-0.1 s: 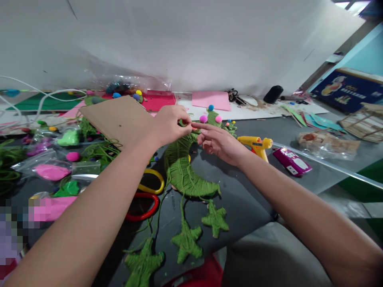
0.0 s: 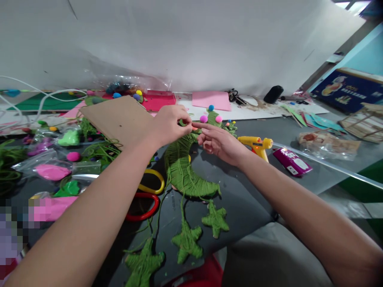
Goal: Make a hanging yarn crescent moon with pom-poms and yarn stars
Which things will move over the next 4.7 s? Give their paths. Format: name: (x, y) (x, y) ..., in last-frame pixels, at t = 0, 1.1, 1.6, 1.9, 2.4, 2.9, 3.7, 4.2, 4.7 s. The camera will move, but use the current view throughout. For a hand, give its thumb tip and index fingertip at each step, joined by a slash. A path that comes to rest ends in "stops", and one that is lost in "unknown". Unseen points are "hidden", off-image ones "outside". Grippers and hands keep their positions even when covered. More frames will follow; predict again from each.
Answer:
left hand: (191, 126)/(191, 129) (190, 121)/(185, 130) (191, 122)/(189, 128) (192, 122)/(189, 129) (193, 120)/(189, 128) (186, 114)/(181, 122) (185, 132)/(172, 134) (185, 133)/(181, 137) (185, 132)/(181, 137)
right hand: (202, 130)/(192, 124) (201, 145)/(193, 126) (200, 145)/(193, 124) (201, 145)/(194, 125) (202, 145)/(194, 125) (201, 146)/(194, 128) (196, 152)/(190, 136) (195, 152)/(188, 137) (197, 149)/(191, 139)

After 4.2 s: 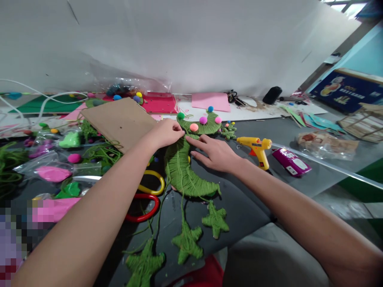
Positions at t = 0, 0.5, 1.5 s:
right hand: (194, 153)/(188, 138) (196, 150)/(191, 140) (199, 142)/(194, 132)

